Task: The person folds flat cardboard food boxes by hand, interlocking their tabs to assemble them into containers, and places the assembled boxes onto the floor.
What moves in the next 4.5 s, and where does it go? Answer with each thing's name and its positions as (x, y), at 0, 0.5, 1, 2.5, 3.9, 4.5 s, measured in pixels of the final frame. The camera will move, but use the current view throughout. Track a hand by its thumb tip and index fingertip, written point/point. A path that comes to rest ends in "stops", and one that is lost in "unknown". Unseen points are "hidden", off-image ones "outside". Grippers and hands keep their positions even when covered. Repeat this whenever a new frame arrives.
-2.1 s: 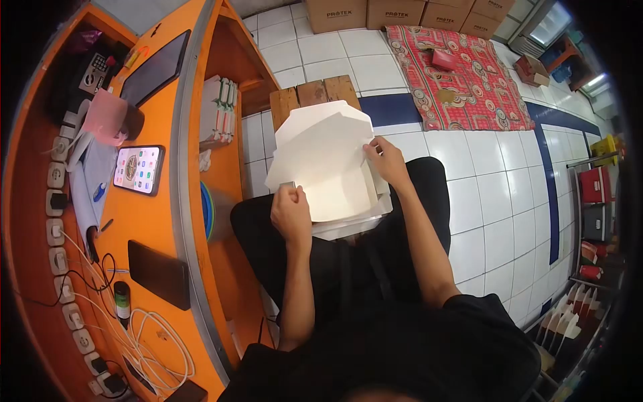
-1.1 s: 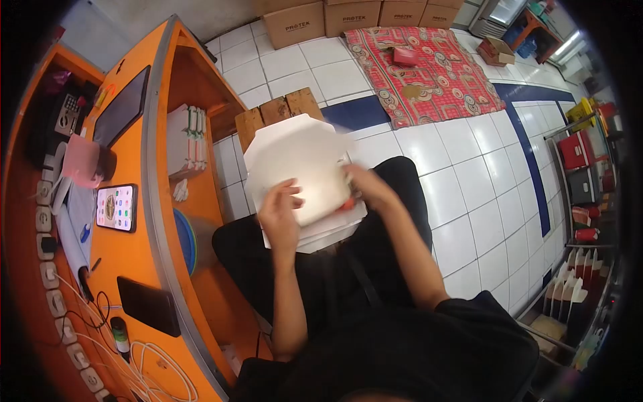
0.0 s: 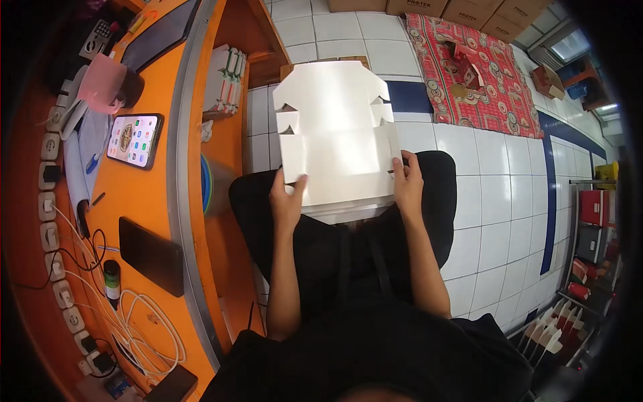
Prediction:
red and white cardboard food box: (335, 141) (338, 147) (337, 147) (341, 144) (340, 144) (352, 155)
left hand: (303, 176)/(295, 165) (318, 194)/(318, 167) (365, 158)/(361, 162) (306, 156)/(315, 158) (297, 149)/(307, 153) (320, 171)/(318, 174)
right hand: (394, 163)/(402, 155) (379, 187)/(370, 165) (388, 187)/(377, 164) (391, 178)/(393, 168) (343, 199)/(345, 190) (331, 189)/(329, 168)

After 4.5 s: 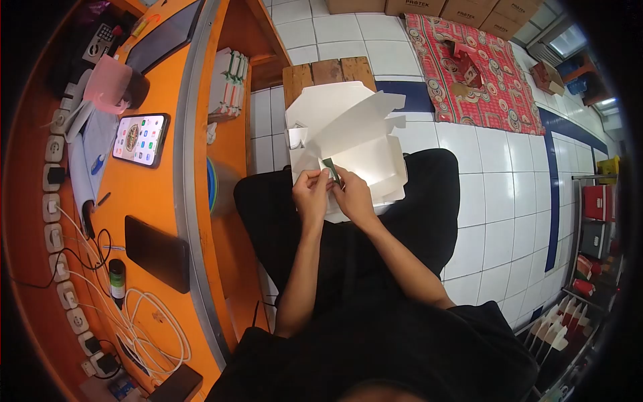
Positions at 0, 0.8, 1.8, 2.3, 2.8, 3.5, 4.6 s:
red and white cardboard food box: (355, 153) (336, 153) (407, 73) (445, 57) stops
red and white cardboard food box: (321, 106) (321, 106) (321, 106) (343, 147) (342, 146) (345, 144) (348, 140)
left hand: (324, 170)/(322, 173) (337, 161)/(325, 163) (291, 149)/(300, 152) (316, 181)/(289, 170) (313, 193)/(307, 164) (366, 156)/(360, 155) (318, 158)/(309, 144)
right hand: (335, 187)/(333, 167) (383, 136)/(386, 136) (460, 107)/(445, 104) (379, 174)/(399, 156) (387, 165)/(392, 153) (386, 186)/(377, 164) (386, 171)/(389, 164)

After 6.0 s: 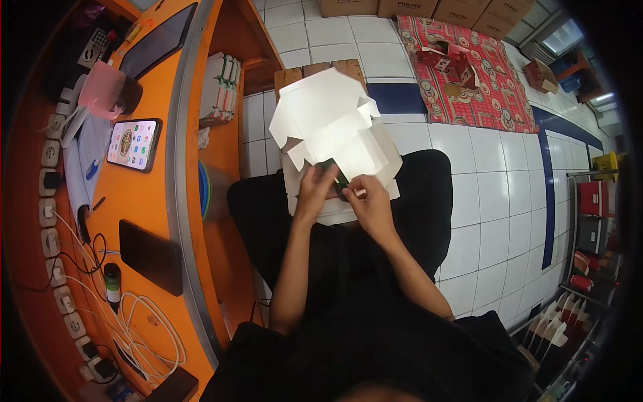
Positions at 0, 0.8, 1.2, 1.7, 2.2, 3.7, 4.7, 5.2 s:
red and white cardboard food box: (335, 131) (346, 153) (331, 156) (323, 163) (345, 141) (435, 31) stops
red and white cardboard food box: hidden (318, 98) (318, 98) (318, 98) (318, 98) (334, 147) (334, 147) (329, 137)
left hand: (336, 168)/(332, 161) (317, 171)/(314, 173) (304, 170)/(298, 173) (352, 166)/(353, 171) (310, 151)/(323, 155) (352, 162)/(346, 160) (366, 175)/(370, 166) (299, 155)/(307, 159)
right hand: (351, 186)/(357, 184) (323, 185)/(323, 168) (374, 132)/(376, 132) (362, 157)/(364, 162) (387, 135)/(378, 134) (376, 193)/(365, 172) (371, 175)/(373, 170) (386, 170)/(385, 163)

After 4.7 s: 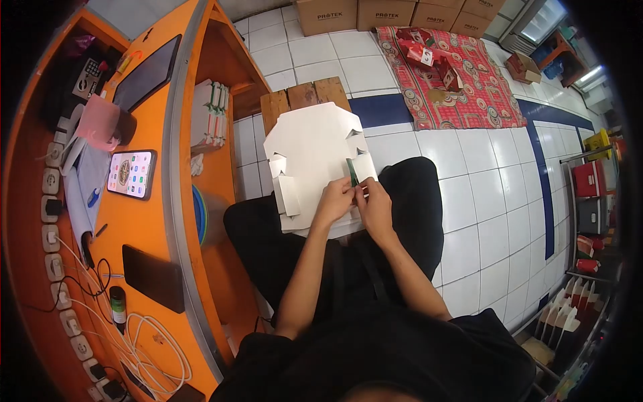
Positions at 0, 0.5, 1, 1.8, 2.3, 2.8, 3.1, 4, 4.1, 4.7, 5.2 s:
red and white cardboard food box: (318, 166) (311, 157) (304, 160) (323, 160) (323, 158) (315, 163) (329, 175) (315, 178) (316, 177) (346, 134) (425, 42)
red and white cardboard food box: hidden hidden hidden hidden hidden hidden (305, 122) (305, 122) (305, 122) (305, 122) (318, 168)
left hand: (354, 189)/(358, 180) (287, 175)/(296, 179) (307, 174)/(306, 176) (293, 172)/(303, 174) (299, 174)/(297, 177) (292, 189)/(293, 189) (301, 196)/(299, 197) (345, 182)/(347, 186) (343, 181)/(348, 184) (279, 180)/(279, 171) (297, 203)/(270, 197)
right hand: (358, 189)/(360, 184) (371, 182)/(371, 176) (364, 185)/(367, 170) (335, 208)/(338, 202) (326, 207)/(327, 197) (314, 206)/(312, 192) (306, 207)/(305, 188) (350, 165)/(351, 169) (349, 166)/(351, 171) (384, 132)/(373, 135) (357, 195)/(376, 174)

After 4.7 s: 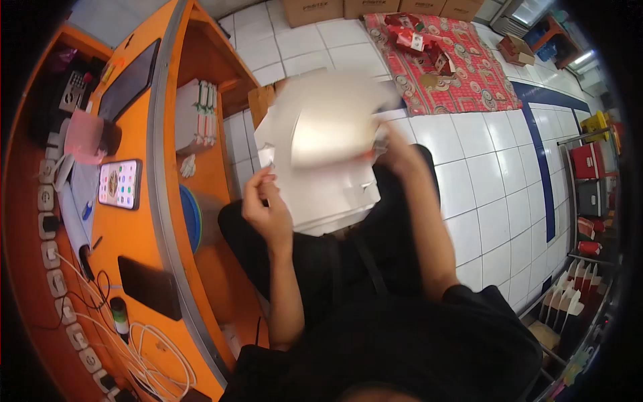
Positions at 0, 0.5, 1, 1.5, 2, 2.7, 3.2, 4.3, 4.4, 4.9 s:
red and white cardboard food box: (334, 126) (415, 23) stops
red and white cardboard food box: (320, 191) (310, 162) (310, 162) (309, 160) (306, 150) (306, 153) (311, 154) (287, 148) (287, 145) (308, 148)
left hand: (268, 178)/(267, 169) (290, 199)/(263, 194) (287, 208)/(281, 180) (313, 179)/(302, 165) (328, 162)/(331, 160) (343, 177)/(346, 169) (313, 174)/(312, 161) (301, 164)/(300, 165) (303, 164)/(302, 167) (273, 164)/(283, 165)
right hand: (376, 120)/(365, 124) (351, 186)/(370, 164) (361, 172)/(361, 163) (350, 188)/(347, 169) (370, 187)/(375, 177) (350, 185)/(350, 178) (351, 179)/(356, 172) (322, 202)/(324, 197) (329, 193)/(334, 190) (325, 204)/(327, 196)

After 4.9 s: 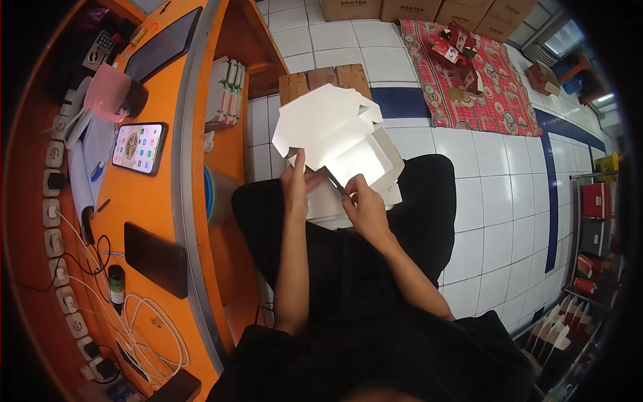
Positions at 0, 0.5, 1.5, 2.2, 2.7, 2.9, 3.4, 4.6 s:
red and white cardboard food box: (339, 141) (353, 159) (332, 160) (365, 128) (446, 72) stops
red and white cardboard food box: hidden (319, 105) (319, 105) (319, 105) (336, 154) (338, 150) (336, 152) (335, 145)
left hand: (300, 151)/(308, 154) (321, 166)/(317, 161) (368, 164)/(364, 170) (314, 151)/(321, 149) (308, 188)/(285, 177) (315, 188)/(295, 168) (322, 198)/(323, 174) (370, 173)/(370, 163)
right hand: (346, 199)/(349, 191) (332, 191)/(332, 175) (376, 146)/(378, 149) (406, 124)/(394, 130) (377, 179)/(398, 162) (381, 178)/(392, 157) (364, 190)/(367, 169) (374, 175)/(376, 170)

